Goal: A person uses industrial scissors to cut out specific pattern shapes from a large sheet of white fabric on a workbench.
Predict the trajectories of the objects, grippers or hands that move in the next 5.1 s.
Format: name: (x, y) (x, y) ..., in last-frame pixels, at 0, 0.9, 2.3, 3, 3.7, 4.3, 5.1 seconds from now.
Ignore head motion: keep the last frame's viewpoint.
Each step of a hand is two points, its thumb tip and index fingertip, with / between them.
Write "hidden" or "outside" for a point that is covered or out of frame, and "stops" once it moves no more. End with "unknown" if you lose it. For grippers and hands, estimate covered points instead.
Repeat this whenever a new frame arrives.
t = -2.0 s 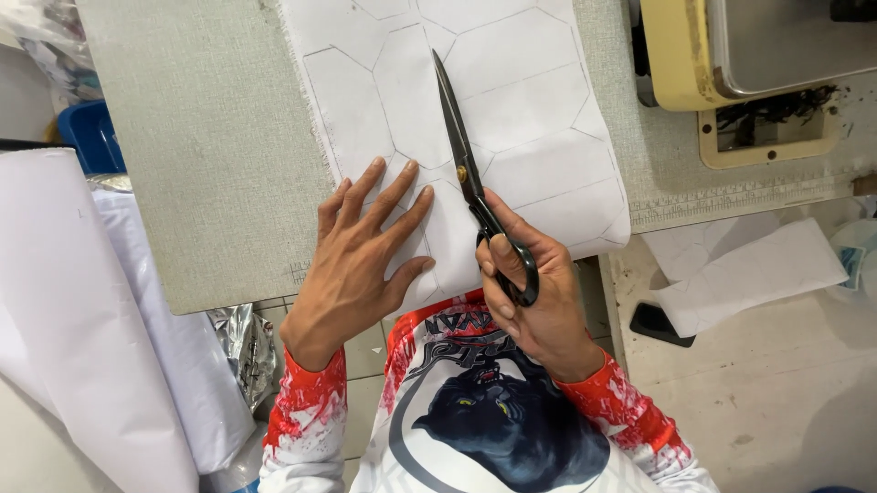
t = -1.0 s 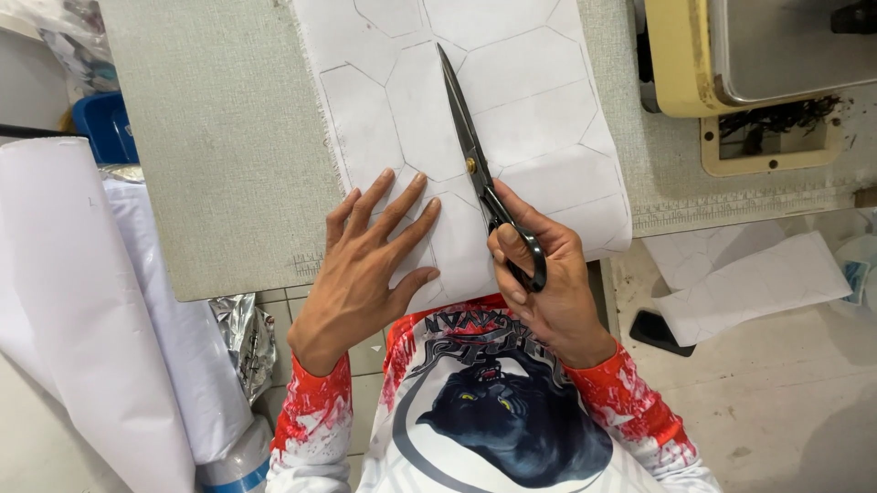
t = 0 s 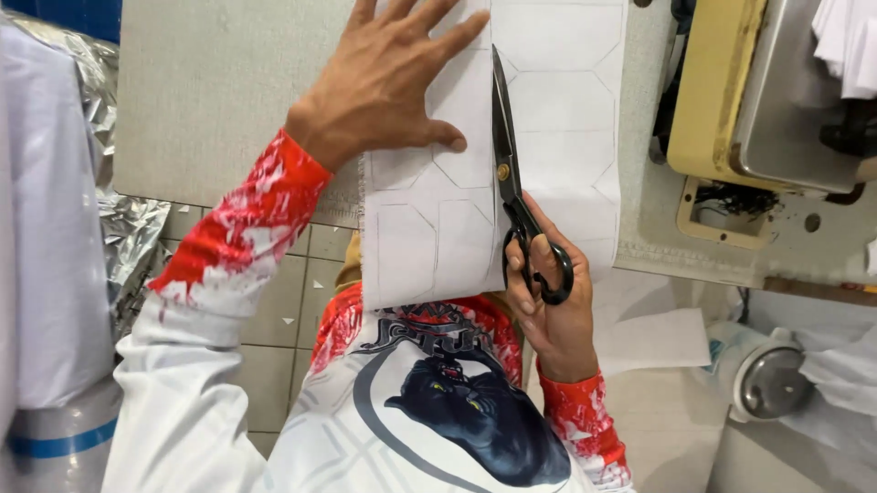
black tailor scissors: (507, 175) (521, 175) (503, 159) (500, 146) (498, 134) (496, 126) (499, 121)
left hand: (465, 151)/(484, 19) (461, 158)/(476, 29) (464, 160)/(472, 28) (459, 167)/(472, 34) (460, 172)/(475, 39) stops
right hand: (541, 241)/(524, 196) (544, 245)/(544, 193) (523, 226)/(521, 177) (521, 213)/(515, 165) (516, 200)/(509, 155) (511, 193)/(507, 148) (510, 184)/(506, 139)

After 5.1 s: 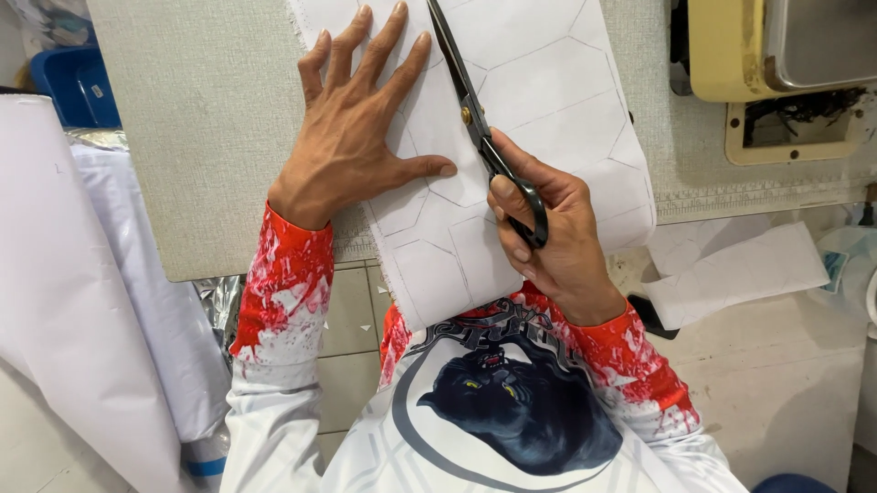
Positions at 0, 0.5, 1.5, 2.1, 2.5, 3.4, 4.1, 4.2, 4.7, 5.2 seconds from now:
black tailor scissors: (473, 119) (470, 113) (466, 103) (461, 94) (460, 92) (454, 78) (452, 65) (451, 60) (447, 51) (447, 43)
white patterned fabric with frayed edge: (458, 137) (458, 140) (455, 141) (453, 142) (453, 143) (447, 143) (445, 142) stops
right hand: (499, 185)/(490, 131) (497, 179)/(488, 125) (486, 167)/(481, 115) (481, 160)/(476, 106) (476, 158)/(473, 103) (470, 143)/(466, 89) (470, 124)/(464, 73) (468, 120)/(463, 71) (462, 113)/(459, 64) (462, 103)/(459, 55)

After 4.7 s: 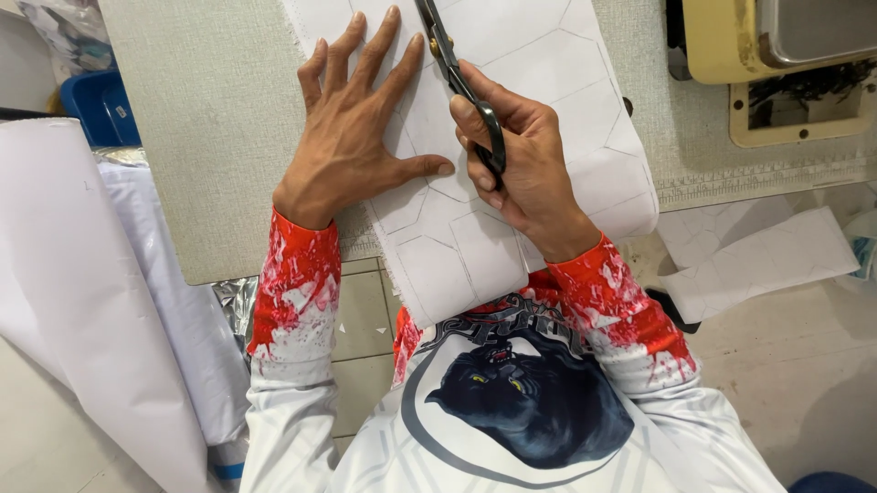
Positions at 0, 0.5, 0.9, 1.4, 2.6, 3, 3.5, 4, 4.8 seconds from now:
black tailor scissors: (441, 49) (440, 42) (439, 41) (433, 15) (561, 63) outside outside outside (606, 48)
white patterned fabric with frayed edge: (441, 137) (441, 136) (441, 135) (435, 134) (242, 118) (236, 115) (241, 112) (240, 117) (332, 78)
white fabric strip with octagon outlines: hidden hidden hidden hidden (429, 104) (434, 104) (435, 95) (425, 87) (484, 65)
left hand: (453, 171)/(422, 38) (456, 174)/(423, 40) (454, 176)/(421, 40) (451, 179)/(425, 43) (405, 255)/(381, 209) (408, 260)/(384, 215) (408, 260)/(382, 218) (398, 242)/(380, 186) outside
right hand: (458, 108)/(455, 62) (457, 98)/(454, 53) (452, 98)/(452, 50) (443, 74)/(445, 24) (612, 117)/(584, 71) (559, 34)/(537, 0) (525, 24)/outside (510, 1)/outside (612, 157)/(650, 75)

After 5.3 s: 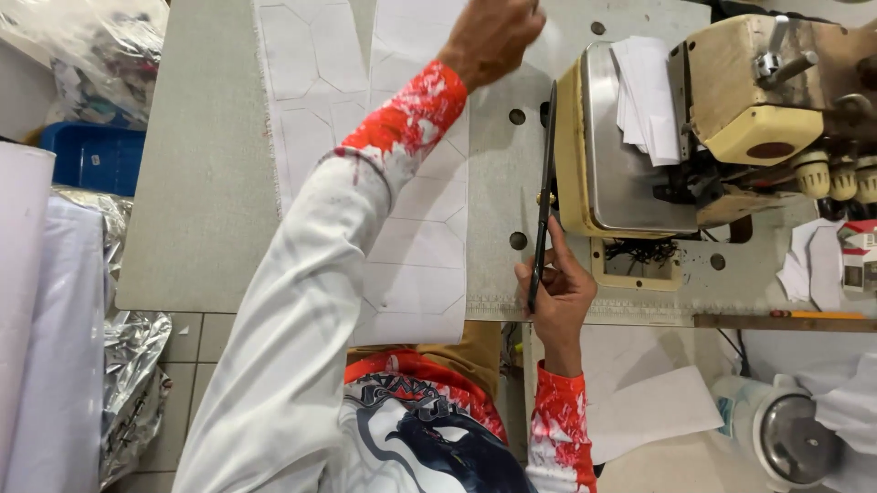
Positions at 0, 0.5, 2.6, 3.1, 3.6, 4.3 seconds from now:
black tailor scissors: (545, 200) (531, 194) (545, 175) stops
white patterned fabric with frayed edge: (310, 130) (310, 130) (310, 130) (310, 130) (305, 169) (299, 214)
white fabric strip with octagon outlines: (422, 192) (422, 192) hidden (647, 395) stops
left hand: (523, 10)/(510, 29) (245, 47)/(191, 8) unknown
right hand: (520, 264)/(555, 221) (501, 249)/(533, 220) unknown

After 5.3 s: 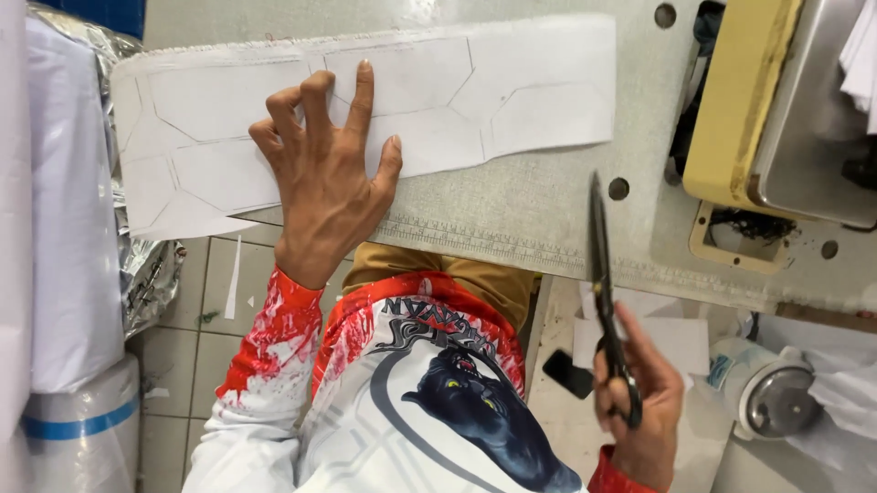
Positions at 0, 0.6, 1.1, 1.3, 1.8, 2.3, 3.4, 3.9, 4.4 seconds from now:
black tailor scissors: (603, 294) (534, 244) (528, 247) (533, 227) (535, 201) (590, 225) (518, 247) (526, 242) (523, 238)
white patterned fabric with frayed edge: (367, 120) (382, 143) (391, 145) (396, 149) (398, 151) (407, 146) (383, 148) stops
small white fabric square: hidden hidden hidden hidden hidden (643, 146) (629, 171) stops
left hand: (396, 147)/(367, 66) (431, 174)/(408, 96) (435, 177)/(414, 99) (439, 186)/(420, 108) (441, 193)/(421, 117) (418, 125)/(409, 56) (400, 170)/(374, 103) stops
right hand: (611, 379)/(623, 302) (541, 338)/(545, 259) (524, 325)/(541, 265) (533, 304)/(543, 246) (537, 278)/(547, 221) (578, 291)/(602, 240) (547, 329)/(532, 260) (554, 325)/(543, 256) (545, 321)/(541, 254)

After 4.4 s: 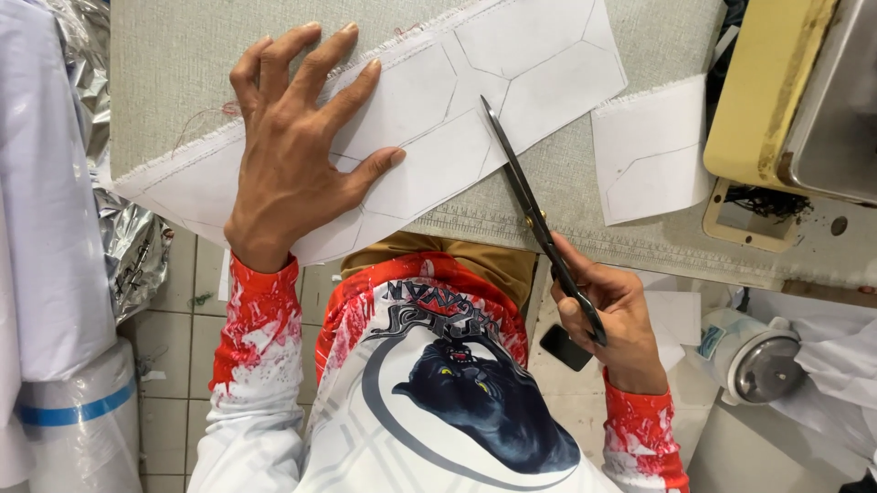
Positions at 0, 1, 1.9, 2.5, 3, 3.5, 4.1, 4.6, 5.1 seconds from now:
black tailor scissors: (536, 220) (517, 166) (579, 162) (523, 254) (506, 257) (486, 238) (485, 236) (472, 216) (466, 205)
white patterned fabric with frayed edge: (386, 130) (386, 126) (305, 88) (325, 124) (308, 128) (303, 128) (300, 127) (297, 126) (294, 131)
left hand: (408, 147)/(376, 73) (405, 151)/(374, 71) (419, 49)/outside (348, 131)/(306, 45) (367, 160)/(307, 49) stops
right hand: (560, 309)/(554, 237) (535, 250)/(532, 180) (574, 246)/(596, 180) (569, 336)/(547, 265) (546, 342)/(527, 268) (526, 324)/(511, 254) (518, 326)/(514, 253) (506, 307)/(500, 233) (501, 292)/(494, 218)

